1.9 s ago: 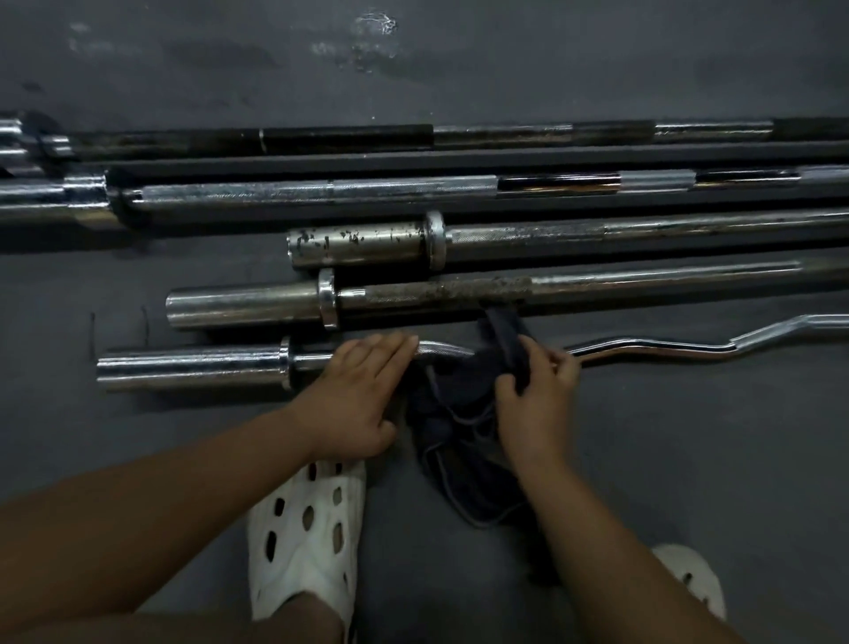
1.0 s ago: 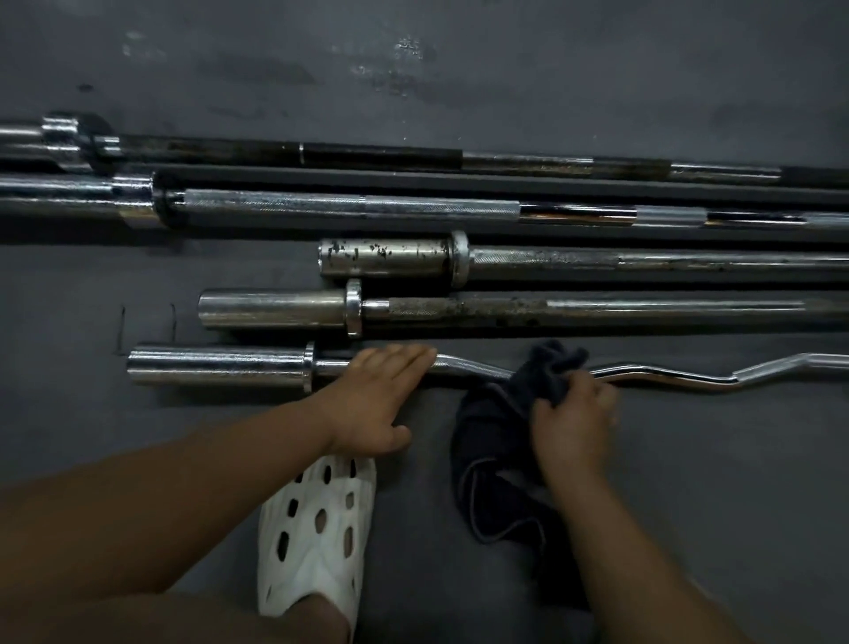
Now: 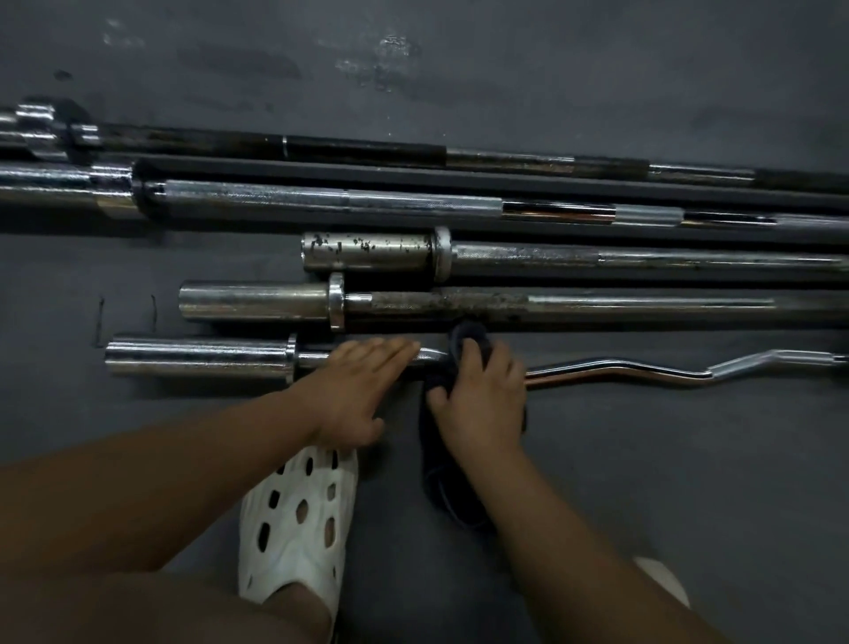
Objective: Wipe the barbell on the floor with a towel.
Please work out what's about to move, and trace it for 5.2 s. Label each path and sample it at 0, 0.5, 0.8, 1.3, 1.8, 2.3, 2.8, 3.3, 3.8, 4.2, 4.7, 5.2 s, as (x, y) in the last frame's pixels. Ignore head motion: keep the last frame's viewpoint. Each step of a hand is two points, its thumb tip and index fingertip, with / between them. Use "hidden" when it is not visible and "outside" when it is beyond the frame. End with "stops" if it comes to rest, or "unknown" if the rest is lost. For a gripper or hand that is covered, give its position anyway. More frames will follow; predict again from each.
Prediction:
dark blue towel: (444, 425) (450, 438) (432, 415) (451, 432) (470, 446) (494, 446) (472, 441) (435, 418) (439, 423) (446, 430) (477, 444) (457, 428)
right hand: (443, 394)/(472, 353) (450, 395)/(461, 347) (435, 374)/(452, 345) (439, 385)/(459, 343) (478, 397)/(483, 350) (527, 398)/(535, 361) (499, 399)/(514, 370) (445, 406)/(464, 360) (462, 402)/(463, 351) (482, 415)/(483, 358) (510, 401)/(529, 371) (477, 403)/(489, 382)

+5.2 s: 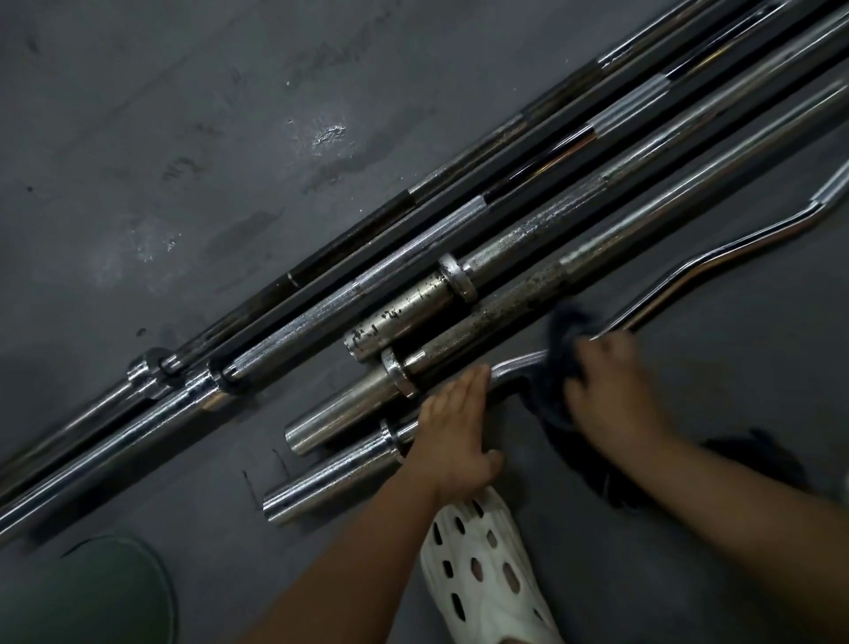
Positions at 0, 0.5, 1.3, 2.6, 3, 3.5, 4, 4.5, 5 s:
dark blue towel: (570, 418) (516, 434) (529, 430) (641, 448) (571, 446) (521, 500) (512, 448) (579, 482) (568, 490)
left hand: (500, 451)/(485, 359) (498, 450)/(483, 360) (502, 450)/(483, 360) (500, 453)/(481, 361) (487, 456)/(477, 367) (461, 480)/(430, 425) (395, 525)/(372, 452) (392, 487)/(365, 436) (398, 488)/(376, 449)
right hand: (574, 385)/(573, 359) (512, 420)/(481, 367) (525, 410)/(509, 353) (506, 405)/(515, 349) (558, 391)/(542, 351) (478, 451)/(440, 416) (504, 407)/(476, 367) (423, 461)/(410, 415) (429, 488)/(400, 435)

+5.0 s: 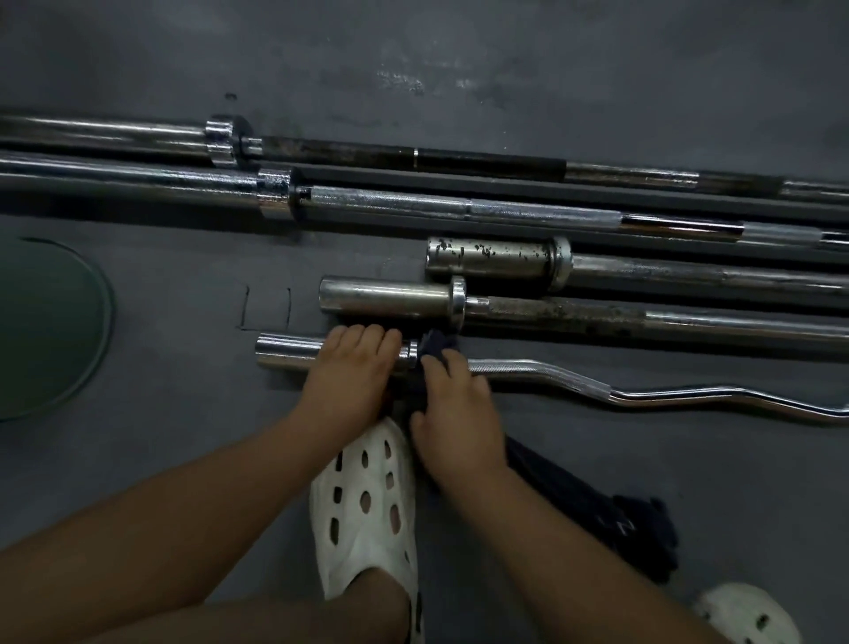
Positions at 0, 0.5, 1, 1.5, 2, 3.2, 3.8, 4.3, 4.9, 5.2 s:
dark blue towel: (544, 485) (540, 468) (468, 426) (529, 439) (531, 433) (599, 502) outside outside (828, 583) (812, 580)
left hand: (380, 393)/(384, 350) (394, 392)/(393, 344) (412, 418)/(401, 345) (409, 416)/(399, 342) (391, 392)/(397, 336) (544, 464)/(576, 358) outside outside (640, 414)/(641, 390) (627, 410)/(636, 398)
right hand: (420, 409)/(423, 350) (450, 409)/(430, 348) (491, 432)/(467, 364) (563, 439)/(577, 372) (554, 436)/(591, 381) (646, 471)/(631, 391) outside outside (824, 454)/(818, 400) (808, 449)/(815, 411)

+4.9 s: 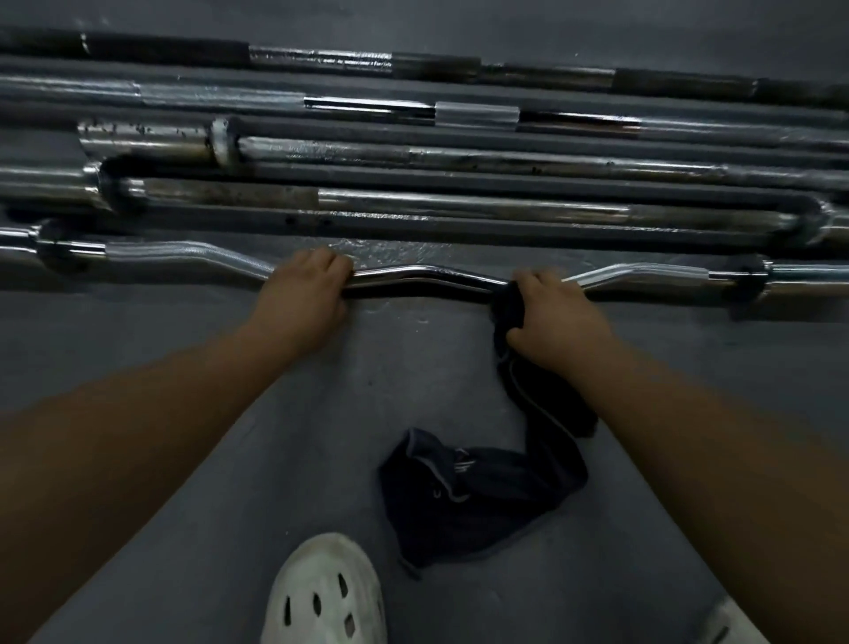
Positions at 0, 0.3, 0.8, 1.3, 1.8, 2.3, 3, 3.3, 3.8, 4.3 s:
dark blue towel: (511, 465) (504, 466) (479, 515) (508, 497) (508, 475) (507, 488) outside (752, 592) (616, 438) (610, 435)
chrome EZ curl barbell: (422, 274) (424, 280) (420, 410) (419, 352) (417, 311) (428, 307) (405, 312) (405, 312) (405, 312) (404, 302)
left hand: (328, 302)/(335, 279) (323, 301)/(331, 288) (319, 423)/(326, 412) (335, 344)/(335, 337) (347, 301)/(342, 294) (363, 336)/(338, 303) outside/(723, 389) (775, 542)/(706, 339) (593, 376)/(573, 305) (564, 393)/(554, 316)
right hand: (512, 333)/(518, 282) (508, 333)/(520, 295) (520, 462)/(524, 429) (532, 372)/(541, 345) (523, 339)/(530, 306) (577, 381)/(581, 330) outside outside (744, 340)/(784, 287) (721, 324)/(720, 307)

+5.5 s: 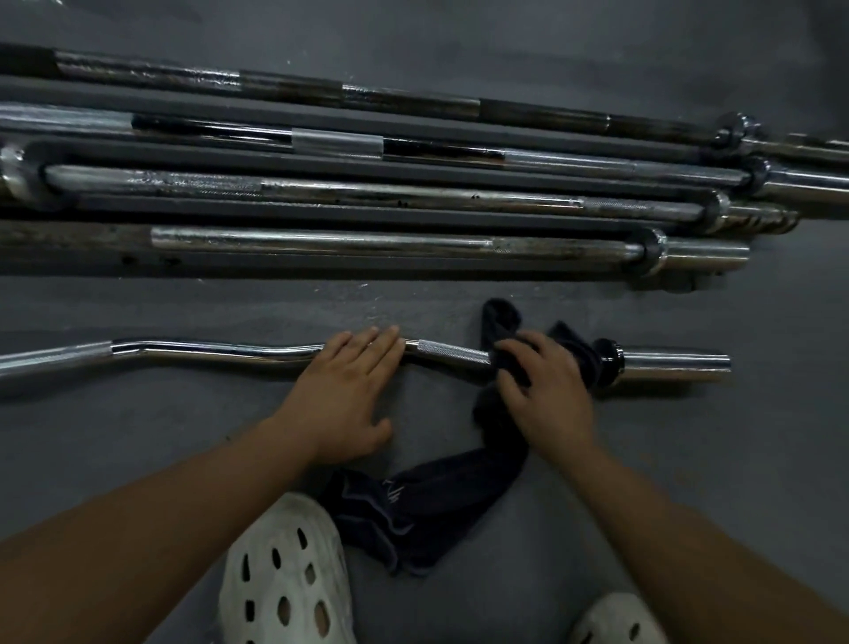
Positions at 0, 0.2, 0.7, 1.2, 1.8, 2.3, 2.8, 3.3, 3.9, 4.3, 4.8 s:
dark blue towel: (458, 471) (464, 474) (459, 467) (469, 462) (475, 454) (472, 449) (478, 458) (465, 455) (464, 457) (477, 454) (509, 376)
left hand: (393, 421)/(401, 336) (398, 422)/(399, 337) (411, 414)/(415, 342) (449, 440)/(465, 348) (446, 439)/(463, 344) (444, 429)/(465, 343) (441, 430)/(461, 342) (439, 427)/(463, 339) (434, 423)/(460, 340) (477, 446)/(471, 350) (466, 374)/(471, 364)
right hand: (502, 376)/(501, 350) (531, 379)/(532, 355) (484, 395)/(499, 358) (511, 397)/(507, 348) (532, 388)/(547, 352) (502, 397)/(489, 357) (560, 388)/(563, 346) (500, 395)/(503, 351) (503, 422)/(516, 347) (522, 403)/(524, 349) (570, 385)/(585, 319)

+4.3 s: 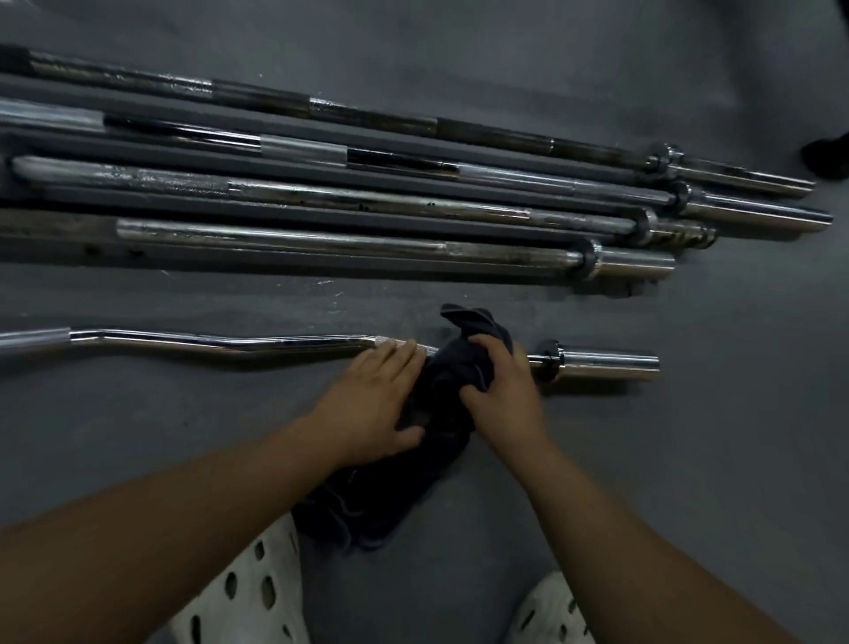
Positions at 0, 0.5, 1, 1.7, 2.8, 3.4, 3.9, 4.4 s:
dark blue towel: (427, 438) (448, 356) (493, 477) (475, 406) (456, 390) (433, 399) (462, 405) (475, 396)
left hand: (426, 429)/(423, 341) (410, 353)/(416, 346) (462, 406)/(473, 402) (376, 427)/(393, 346) (353, 411)/(376, 333) (351, 403)/(371, 328) stops
right hand: (469, 390)/(472, 340) (501, 362)/(515, 305) (520, 431)/(522, 450) (450, 394)/(451, 336) (412, 388)/(453, 332) (432, 366)/(430, 332) (470, 354)/(481, 344) (490, 357)/(503, 349)

